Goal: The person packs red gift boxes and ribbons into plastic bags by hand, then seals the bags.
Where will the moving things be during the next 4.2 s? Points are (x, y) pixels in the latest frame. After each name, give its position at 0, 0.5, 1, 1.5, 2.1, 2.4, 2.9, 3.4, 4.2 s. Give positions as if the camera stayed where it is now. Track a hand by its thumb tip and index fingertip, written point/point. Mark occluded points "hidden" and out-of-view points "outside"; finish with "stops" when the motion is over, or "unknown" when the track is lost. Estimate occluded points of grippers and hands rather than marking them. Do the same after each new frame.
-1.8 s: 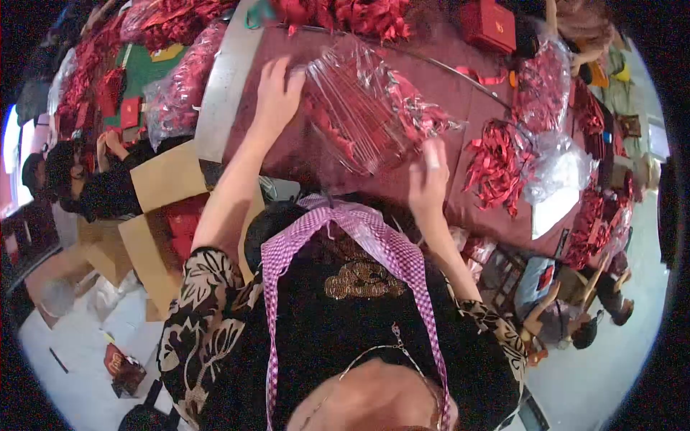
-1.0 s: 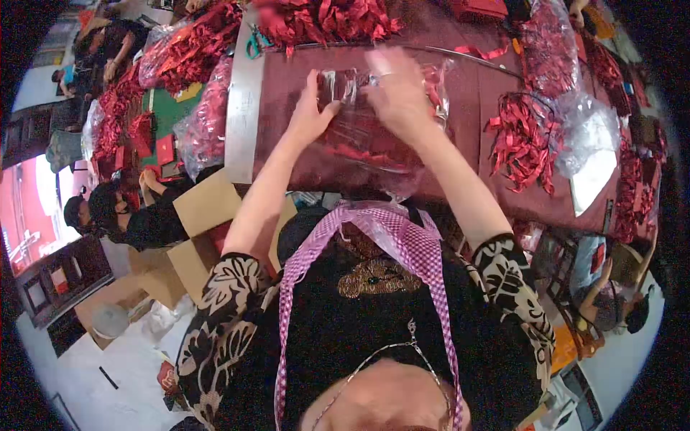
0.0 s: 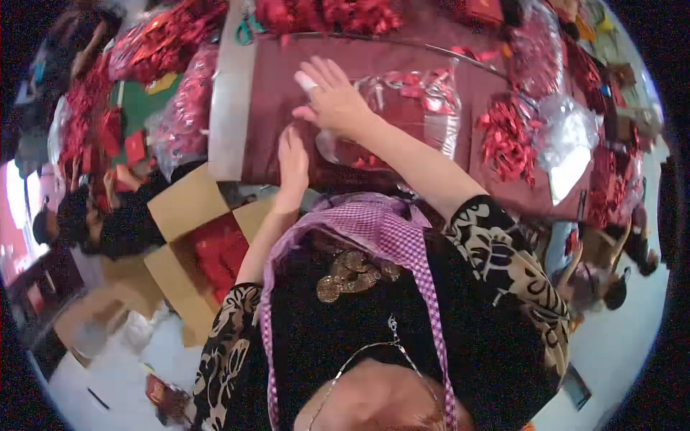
clear plastic bag of flat red gift boxes with ribbons: (394, 121) (404, 124) (395, 125) (384, 122) (385, 126) (386, 128) (382, 126) (380, 124) (383, 133)
left hand: (296, 128)/(296, 121) (423, 107)/(418, 70) (417, 105)/(408, 80) (410, 87)/(401, 82) (417, 150)/(414, 99) (415, 129)/(409, 88) (372, 113)/(360, 80) (364, 87)/(349, 77) (336, 66)/(346, 72)
right hand: (298, 112)/(300, 77) (443, 82)/(455, 70) (436, 88)/(453, 78) (438, 67)/(445, 59) (425, 98)/(438, 80) (428, 99)/(440, 80) (394, 118)/(410, 93) (428, 158)/(439, 145) (435, 78)/(427, 71)

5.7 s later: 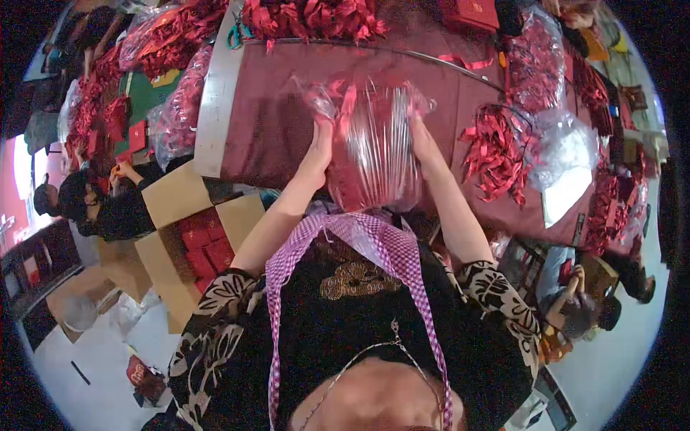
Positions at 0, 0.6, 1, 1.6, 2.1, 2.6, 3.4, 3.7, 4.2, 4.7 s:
clear plastic bag of flat red gift boxes with ribbons: (372, 142) (378, 129) (379, 127) (386, 136) (395, 147) (397, 144) (394, 144) (403, 151) (399, 143) (384, 136)
left hand: (326, 118)/(336, 115) (334, 102)/(338, 104) (339, 42)/(336, 40) (353, 95)/(338, 85) (374, 149)/(362, 92) (372, 161)/(379, 119) (363, 170)/(355, 112) (370, 171)/(363, 123) (356, 168)/(343, 110) (347, 152)/(326, 108)
right hand: (418, 115)/(403, 114) (428, 102)/(419, 99) (397, 197)/(392, 191) (429, 176)/(428, 171) (421, 158)/(461, 144) (399, 159)/(427, 131) (382, 86)/(383, 71) (361, 100)/(368, 93) (409, 114)/(418, 85) (417, 151)/(437, 123)

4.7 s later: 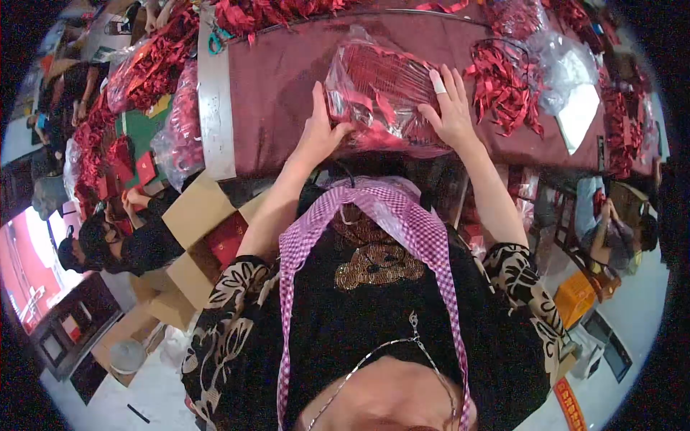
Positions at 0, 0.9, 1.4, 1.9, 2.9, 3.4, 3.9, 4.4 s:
clear plastic bag of flat red gift boxes with ribbons: (383, 97) (396, 97) (392, 98) (357, 79) (272, 90) (276, 121) (255, 131) (271, 133)
left hand: (348, 125)/(313, 85) (344, 92)/(314, 67) (343, 73)/(338, 71) (282, 78)/(275, 77) (196, 76)/(229, 64) (189, 153)/(210, 132) (190, 158)/(207, 145) (199, 146)/(216, 146)
right hand: (423, 105)/(435, 70) (472, 100)/(477, 85) (447, 112)/(443, 109) (415, 70)/(413, 72) (304, 49)/(316, 34) (244, 108)/(266, 70) (320, 72)/(317, 59) (326, 99)/(332, 74)

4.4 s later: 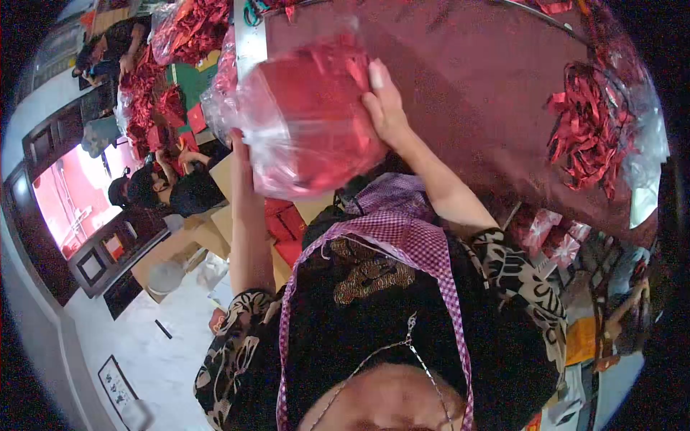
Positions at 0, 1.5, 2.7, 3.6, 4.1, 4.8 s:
clear plastic bag of flat red gift boxes with ribbons: (307, 121) (326, 132) (325, 121) (318, 129) (321, 128) (317, 136)
left hand: (231, 133)/(253, 126) (266, 156)/(280, 144) (227, 151)/(237, 128) (240, 150)/(262, 137) (222, 141)/(249, 130) (275, 137)/(299, 127)
right hand: (372, 87)/(382, 57) (352, 109)/(348, 68) (399, 58)/(402, 39) (374, 40)/(379, 19) (386, 53)/(385, 31) (365, 87)/(364, 59)

